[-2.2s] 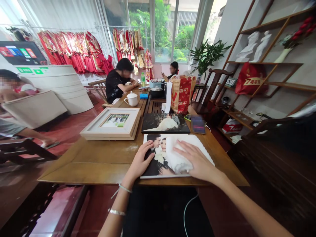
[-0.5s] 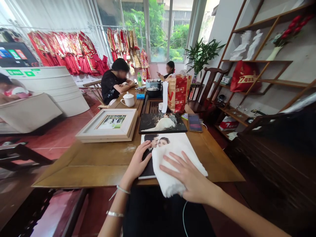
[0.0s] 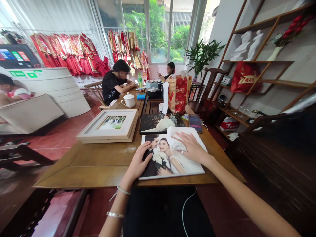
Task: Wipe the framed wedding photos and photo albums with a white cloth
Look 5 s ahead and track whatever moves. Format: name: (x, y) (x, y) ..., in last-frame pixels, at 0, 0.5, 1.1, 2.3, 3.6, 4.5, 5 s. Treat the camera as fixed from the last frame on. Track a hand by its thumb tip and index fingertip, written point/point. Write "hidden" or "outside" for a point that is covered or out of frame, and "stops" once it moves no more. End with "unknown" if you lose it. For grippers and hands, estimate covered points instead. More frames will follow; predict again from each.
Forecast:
white cloth: (186, 140) (177, 181) (173, 162) (155, 136) (192, 150) (191, 157) (179, 138)
left hand: (152, 154)/(154, 145) (151, 154)/(154, 146) (147, 149)/(153, 146) (157, 159)/(155, 147) (151, 154)/(154, 145) stops
right hand: (179, 152)/(172, 138) (181, 204)/(160, 179) (163, 178)/(157, 156) (147, 142)/(145, 136) (187, 160)/(176, 146) (193, 175)/(175, 157) (175, 150)/(165, 137)

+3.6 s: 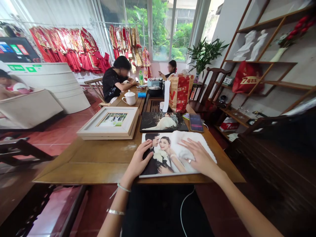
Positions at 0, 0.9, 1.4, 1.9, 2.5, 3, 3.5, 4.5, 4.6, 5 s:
white cloth: (194, 149) (193, 156) (181, 137) (186, 165) (174, 148) (190, 153) (175, 174) (181, 139) (187, 141) (170, 144)
left hand: (152, 152)/(155, 143) (153, 152)/(155, 144) (154, 152)/(156, 143) (154, 152)/(156, 143) (151, 149)/(156, 144) (150, 149)/(155, 143) (149, 149)/(154, 144) (151, 153)/(154, 144) (151, 152)/(153, 144) (147, 147)/(151, 141)
right hand: (188, 159)/(177, 145) (194, 174)/(176, 156) (176, 149)/(167, 136) (187, 184)/(168, 163) (169, 165)/(156, 146) (182, 166)/(172, 146) (184, 200)/(157, 174) (173, 146)/(168, 136) (178, 149)/(173, 137) (162, 157)/(155, 142)

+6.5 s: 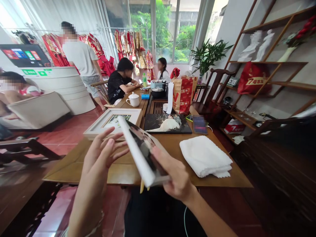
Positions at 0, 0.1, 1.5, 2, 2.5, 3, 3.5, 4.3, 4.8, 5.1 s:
white cloth: (205, 157) (205, 157) (228, 140) (216, 145) (205, 151) (197, 148) (218, 141) (193, 141) (199, 162) (199, 159)
white wedding photo panel with yellow stand: (143, 150) (167, 141) (161, 164) (172, 159) (173, 158) (173, 156) (175, 154) stops
left hand: (116, 138)/(115, 129) (118, 140)/(113, 130) (137, 156)/(138, 152) (152, 149)/(151, 148) (155, 150)/(149, 147) (157, 152)/(150, 154) (159, 152)/(155, 140) (159, 155)/(158, 143) stops
right hand: (161, 174)/(150, 155) (172, 158)/(171, 147) (231, 143)/(224, 140) unknown

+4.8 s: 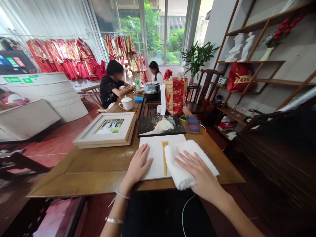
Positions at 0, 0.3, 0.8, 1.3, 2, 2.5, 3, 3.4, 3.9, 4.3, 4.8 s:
white cloth: (189, 163) (189, 159) (183, 149) (188, 153) (186, 170) (171, 143) (185, 164) (175, 148) (172, 175) (169, 163) (184, 172)
left hand: (151, 158)/(150, 147) (151, 158)/(151, 146) (151, 158)/(151, 146) (151, 159)/(151, 147) (150, 158)/(151, 147) (150, 158)/(151, 147) (145, 156)/(151, 147) (144, 155)/(150, 147) (144, 155)/(149, 148) (144, 155)/(150, 148) (149, 159)/(149, 148)
right hand: (190, 177)/(175, 159) (192, 173)/(175, 156) (179, 160)/(169, 145) (192, 167)/(175, 150) (193, 187)/(173, 167) (166, 156)/(158, 141) (190, 182)/(172, 162) (167, 158)/(162, 144) (185, 196)/(162, 176) (165, 180)/(154, 160) (192, 188)/(170, 172)

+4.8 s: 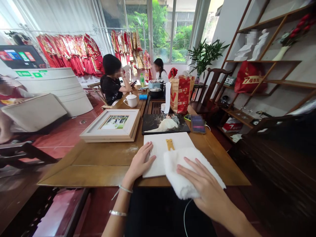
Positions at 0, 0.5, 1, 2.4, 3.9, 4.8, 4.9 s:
white cloth: (191, 171) (190, 151) (197, 162) (153, 138) (189, 141) (187, 138) (187, 143)
right hand: (198, 189)/(176, 170) (190, 166)/(174, 149) (196, 174)/(182, 158) (155, 148)/(145, 139) (190, 153)/(176, 139) (185, 150)/(173, 136) (185, 156)/(172, 141)

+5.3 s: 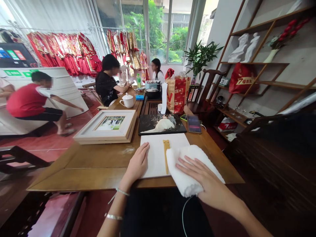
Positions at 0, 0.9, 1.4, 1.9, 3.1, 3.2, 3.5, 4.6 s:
white cloth: (193, 169) (192, 173) (183, 141) (192, 170) (186, 152) (177, 150) (164, 168) (175, 166)
right hand: (202, 188)/(176, 165) (194, 190)/(176, 172) (183, 153)/(170, 140) (204, 189)/(177, 170) (183, 165)/(169, 148) (172, 163)/(161, 148) (161, 187)/(145, 169) (183, 186)/(158, 169)

